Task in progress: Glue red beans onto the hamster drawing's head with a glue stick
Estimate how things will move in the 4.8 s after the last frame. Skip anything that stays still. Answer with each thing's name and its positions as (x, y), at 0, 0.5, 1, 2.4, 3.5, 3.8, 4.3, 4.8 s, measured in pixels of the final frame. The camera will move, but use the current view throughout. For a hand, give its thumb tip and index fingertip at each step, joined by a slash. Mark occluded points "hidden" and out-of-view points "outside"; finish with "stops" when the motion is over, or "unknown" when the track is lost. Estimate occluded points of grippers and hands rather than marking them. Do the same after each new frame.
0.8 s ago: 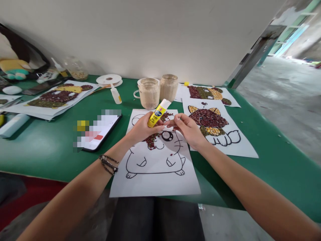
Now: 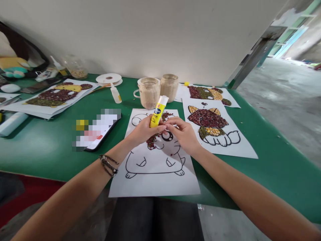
yellow and white glue stick: (159, 112) (158, 111) (160, 123) (159, 126) (158, 121) (159, 122) stops
thin wooden toothpick: (165, 125) (165, 126) (184, 115) (173, 124) (192, 129) (235, 132) (227, 135) (226, 134)
left hand: (167, 126)/(163, 124) (165, 126)/(163, 124) (162, 130)/(159, 130) (161, 131)/(156, 134) (160, 126)/(150, 130) (161, 127)/(153, 131) stops
right hand: (166, 125)/(166, 126) (166, 127)/(165, 127) (183, 113)/(184, 115) (176, 123)/(173, 126) (194, 125)/(194, 128) (236, 132)/(235, 132) (228, 135)/(227, 137) (227, 134)/(226, 137)

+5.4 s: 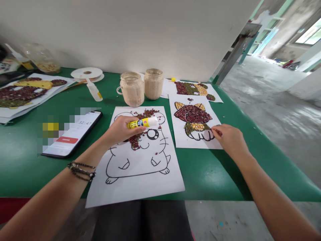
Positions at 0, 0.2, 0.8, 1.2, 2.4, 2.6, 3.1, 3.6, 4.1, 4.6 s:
yellow and white glue stick: (143, 123) (143, 123) (141, 120) (130, 110) (135, 116) (135, 116) (134, 106) (142, 116) stops
thin wooden toothpick: (210, 129) (209, 129) (213, 126) (151, 118) (149, 120) (151, 120) (143, 122) (156, 105) (152, 107) (152, 109)
left hand: (146, 127)/(136, 132) (146, 127)/(137, 132) (143, 126)/(134, 131) (126, 112)/(124, 126) (135, 118)/(130, 128) (136, 117)/(130, 127) (144, 121)/(139, 118) (143, 124)/(143, 123) (143, 127)/(144, 125) (143, 127)/(144, 125)
right hand: (213, 131)/(211, 134) (214, 131)/(211, 137) (214, 125)/(218, 127) (153, 120)/(163, 129) (150, 122)/(152, 124) (151, 118)/(154, 122) (144, 122)/(145, 124) (157, 104)/(158, 107) (151, 108)/(154, 109) (153, 109)/(152, 111)

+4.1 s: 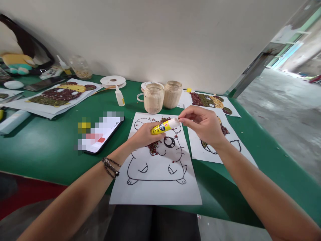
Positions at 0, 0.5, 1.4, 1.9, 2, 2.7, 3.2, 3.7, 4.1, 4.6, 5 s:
thin wooden toothpick: (179, 119) (177, 121) (177, 122) (177, 124) (177, 124) (214, 129) (228, 143) (224, 143) stops
left hand: (164, 135)/(164, 133) (164, 135)/(164, 133) (159, 133)/(159, 131) (157, 133)/(157, 131) (158, 133)/(157, 132) (159, 131)/(158, 131) (161, 132)/(159, 132) stops
right hand: (179, 120)/(180, 121) (179, 121)/(177, 122) (180, 122)/(177, 124) (178, 124)/(177, 126) (178, 125)/(178, 127) (217, 127)/(216, 129) (232, 145)/(230, 146) (225, 145)/(223, 147) stops

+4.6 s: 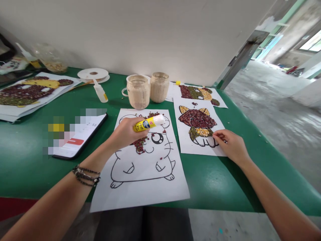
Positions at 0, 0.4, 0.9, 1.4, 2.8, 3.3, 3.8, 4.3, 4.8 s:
yellow and white glue stick: (149, 123) (149, 123) (146, 120) (145, 118) (147, 119) (147, 121) (159, 113) (156, 123) (157, 131)
thin wooden toothpick: (212, 135) (211, 134) (220, 128) (152, 136) (152, 128) (155, 128) (160, 130) (163, 129) (165, 133)
left hand: (146, 130)/(145, 131) (146, 130)/(145, 131) (145, 128)/(142, 130) (144, 126)/(140, 128) (144, 128)/(145, 128) (147, 124)/(140, 132) (159, 123)/(159, 118) (159, 129)/(157, 127) (159, 135)/(161, 130)
right hand: (214, 136)/(213, 137) (213, 136)/(213, 138) (226, 131)/(219, 131) (158, 139)/(154, 139) (154, 130)/(152, 131) (157, 130)/(155, 132) (162, 131)/(163, 131) (165, 128)/(166, 129) (162, 131)/(163, 132)

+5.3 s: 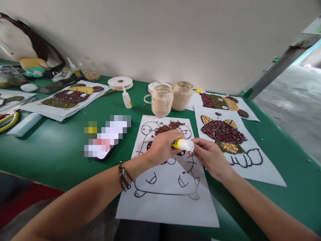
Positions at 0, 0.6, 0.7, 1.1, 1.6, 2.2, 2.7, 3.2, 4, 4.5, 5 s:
yellow and white glue stick: (182, 145) (182, 144) (182, 145) (183, 144) (185, 141) (186, 143) (186, 146) (185, 144) (185, 143) stops
thin wooden toothpick: (193, 148) (202, 141) (200, 143) (197, 144) (199, 142) (201, 141) (203, 143) (199, 143) (202, 142) (215, 136) (216, 135)
left hand: (182, 147)/(185, 147) (187, 149)/(183, 148) (187, 150)/(182, 150) (188, 150)/(182, 151) (187, 147)/(185, 146) (189, 148)/(186, 140) (191, 152)/(187, 144) (189, 150)/(185, 140) (187, 145)/(184, 140) (186, 143)/(183, 136) (189, 144)/(184, 138)
right hand: (188, 144)/(187, 145) (203, 141)/(201, 142) (204, 144)/(200, 145) (202, 145)/(198, 148) (199, 144)/(200, 146) (201, 144)/(202, 147) (209, 146)/(205, 147) (205, 149)/(200, 149) (204, 148)/(202, 150) (216, 137)/(214, 139) (219, 138)/(218, 139)

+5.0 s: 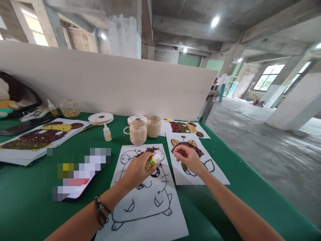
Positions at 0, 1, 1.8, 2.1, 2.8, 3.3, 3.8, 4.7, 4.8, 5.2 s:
yellow and white glue stick: (154, 160) (146, 156) stops
thin wooden toothpick: (173, 152) (202, 151) (200, 151) (203, 153) (203, 163) (198, 164) (198, 165) (198, 165) (198, 165) (208, 160)
left hand: (157, 162)/(154, 158) (155, 158)/(149, 159) stops
right hand: (174, 153)/(175, 155) (202, 148)/(203, 150) (199, 149)/(201, 150) (202, 151)/(202, 152) (204, 162)/(204, 163) (199, 165)/(200, 168) (199, 165)/(198, 170) (201, 166)/(197, 168) (202, 165)/(198, 166) (213, 159)/(209, 160)

